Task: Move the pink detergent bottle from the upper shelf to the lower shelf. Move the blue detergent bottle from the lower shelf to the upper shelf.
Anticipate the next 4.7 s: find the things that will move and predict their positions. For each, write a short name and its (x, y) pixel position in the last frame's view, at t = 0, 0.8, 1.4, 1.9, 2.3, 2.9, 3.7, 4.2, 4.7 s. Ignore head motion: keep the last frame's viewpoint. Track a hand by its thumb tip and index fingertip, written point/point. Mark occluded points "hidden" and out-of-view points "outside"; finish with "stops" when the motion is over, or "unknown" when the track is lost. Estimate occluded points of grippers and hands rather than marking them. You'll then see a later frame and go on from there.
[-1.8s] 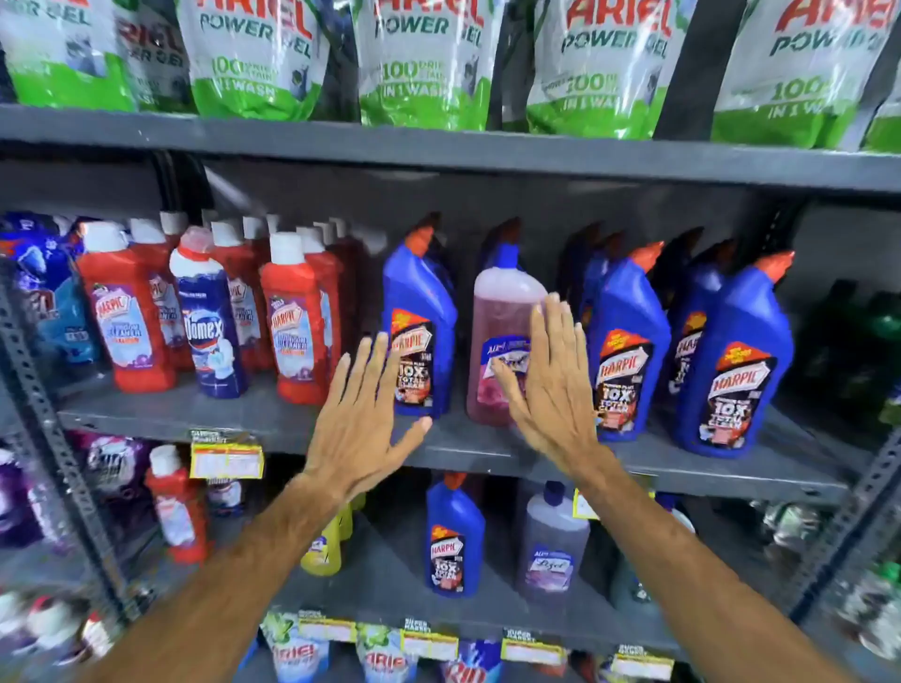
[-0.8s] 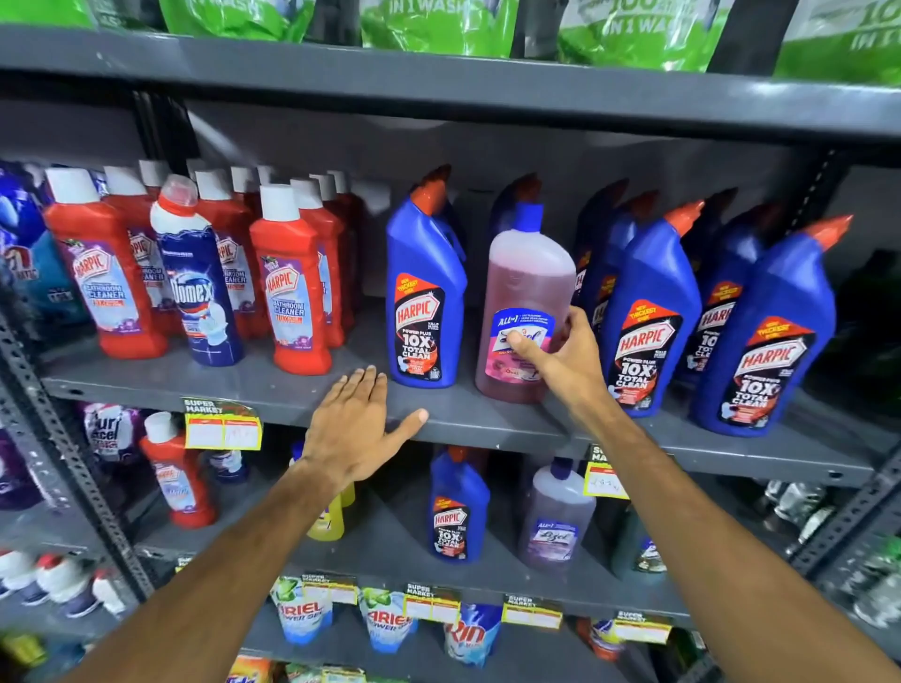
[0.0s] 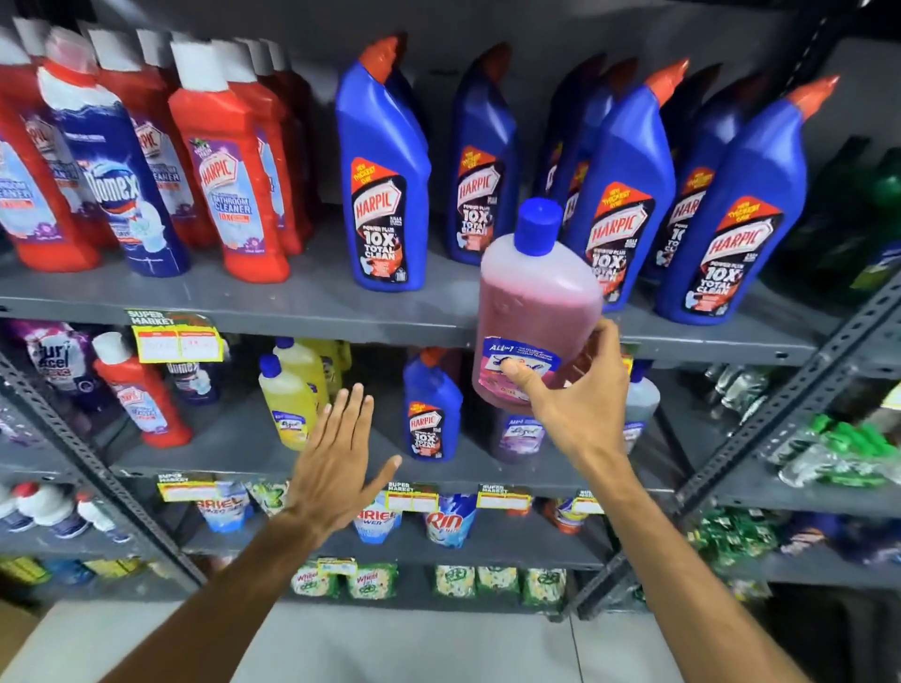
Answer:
pink Lizol bottle with blue cap: (535, 313) (482, 422) (480, 404) stops
blue Harpic bottle with orange cap: (431, 408) (431, 408) (431, 408) (421, 394) (423, 405) (428, 422) (486, 198) (485, 215) (485, 217)
left hand: (395, 455)/(362, 399) (404, 483)/(374, 444) (406, 484)/(375, 447) (405, 484)/(376, 454) (405, 482)/(375, 453) (395, 478)/(367, 416) (400, 320)/(341, 271) stops
right hand: (501, 364)/(563, 327) (463, 445)/(505, 440) (456, 429)/(502, 430) (410, 396)/(440, 355) (409, 405)/(437, 374) (422, 425)/(440, 390) (470, 155)/(500, 103) (465, 172)/(495, 123) (472, 296)/(494, 249)

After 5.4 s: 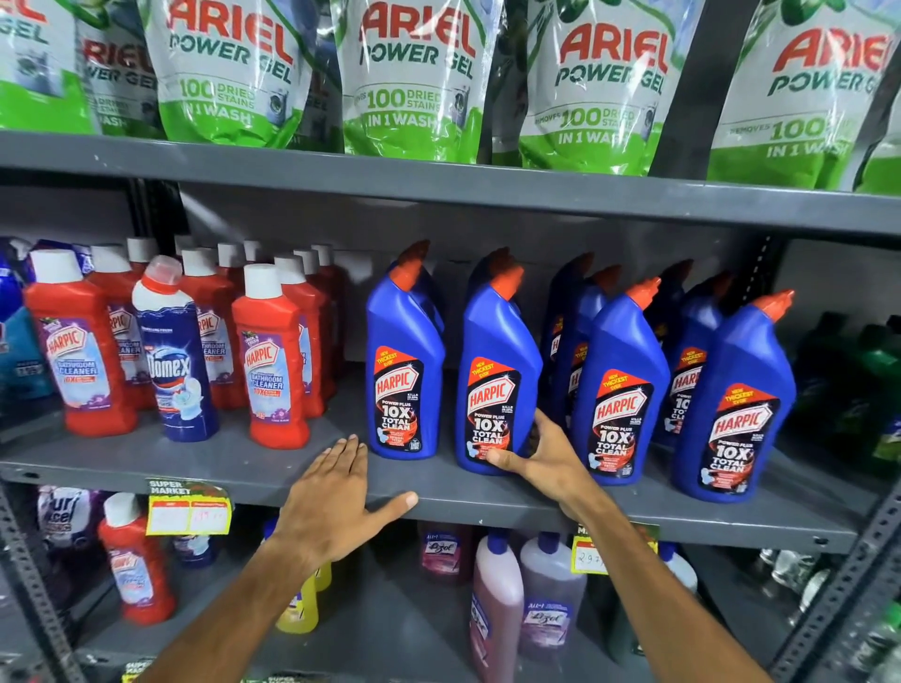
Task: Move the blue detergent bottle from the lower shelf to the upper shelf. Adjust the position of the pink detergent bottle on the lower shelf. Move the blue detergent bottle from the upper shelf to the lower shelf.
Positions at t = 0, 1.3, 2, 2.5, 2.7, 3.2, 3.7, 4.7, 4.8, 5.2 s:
pink Lizol bottle with blue cap: (496, 608) (496, 608) (497, 591) (440, 571) (439, 570) (441, 569) (443, 570) (444, 587) stops
left hand: (413, 495)/(360, 437) (398, 657)/(369, 577) outside/(372, 641) outside/(374, 634) outside/(374, 632) outside/(373, 635) outside/(375, 631) (110, 605)/(47, 540) (95, 553)/(34, 496) (90, 487)/(68, 446)
right hand: (485, 461)/(504, 417) (507, 583)/(520, 555) (471, 653)/(503, 640) (433, 638)/(450, 600) (434, 638)/(449, 598) (435, 638)/(449, 601) (436, 643)/(451, 602) (147, 505)/(169, 463) (139, 448)/(176, 398) (151, 401)/(206, 374)

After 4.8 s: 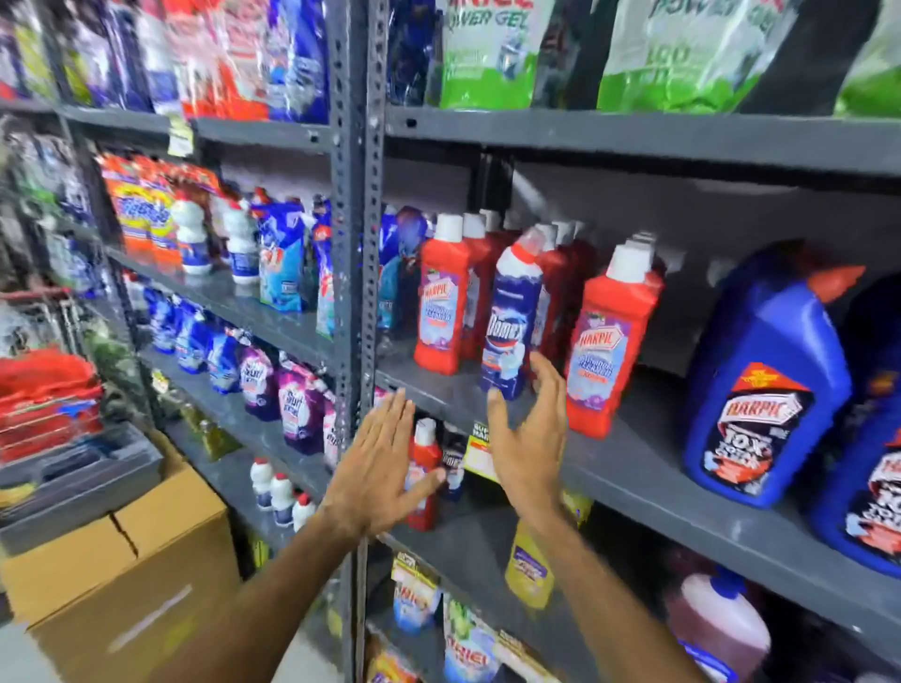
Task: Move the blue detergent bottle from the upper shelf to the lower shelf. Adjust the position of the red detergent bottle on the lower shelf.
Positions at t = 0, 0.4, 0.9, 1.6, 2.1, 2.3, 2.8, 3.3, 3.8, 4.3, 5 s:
dark blue Domex bottle with white top: (512, 315) (511, 313) (502, 318) (420, 426) (462, 493) (474, 486) (477, 483) (470, 491) stops
red Harpic bottle with white cap: (424, 472) (424, 472) (424, 472) (424, 472) (424, 472) (424, 472) (424, 472) (424, 472) (421, 489) (418, 453) (500, 324)
left hand: (442, 468)/(407, 405) (438, 411)/(417, 371) (437, 410)/(419, 366) (389, 517)/(376, 462) (409, 539)/(390, 510) (413, 541)/(393, 513) (415, 542)/(397, 509) (414, 537)/(396, 512) (399, 552)/(384, 516) (381, 503)/(372, 444) (430, 396)/(406, 361)
right hand: (497, 396)/(529, 360) (484, 354)/(524, 341) (473, 357)/(511, 344) (401, 475)/(429, 446) (449, 525)/(469, 508) (457, 516)/(480, 500) (456, 520)/(486, 505) (416, 515)/(445, 502) (408, 516)/(427, 502) (395, 490)/(417, 464) (466, 351)/(498, 332)

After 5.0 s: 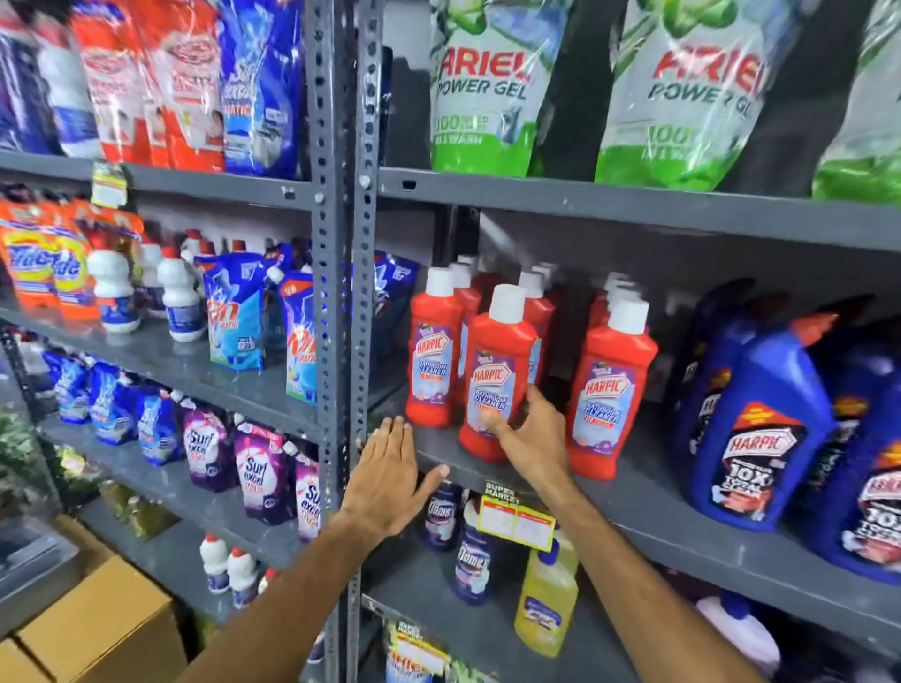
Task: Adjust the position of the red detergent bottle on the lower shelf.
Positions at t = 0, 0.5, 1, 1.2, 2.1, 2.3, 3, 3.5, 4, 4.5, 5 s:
dark blue Domex bottle with white top: (473, 556) (473, 556) (473, 556) (473, 556) (473, 556) (473, 556) (473, 556) (479, 538) (430, 523) stops
red Harpic bottle with white cap: (497, 375) (499, 373) (501, 371) (501, 370) (501, 366) (516, 373) stops
left hand: (442, 463)/(400, 421) (442, 463)/(405, 426) (443, 463)/(404, 428) (442, 462)/(404, 428) (441, 461)/(404, 425) (437, 478)/(404, 430) (424, 604)/(400, 562) (427, 615)/(398, 581) stops
right hand: (478, 412)/(502, 386) (479, 418)/(508, 386) (473, 435)/(499, 399) (473, 435)/(500, 401) (477, 432)/(513, 398) (488, 440)/(535, 397) (466, 606)/(484, 562) (462, 586)/(481, 573) (421, 573)/(436, 558) stops

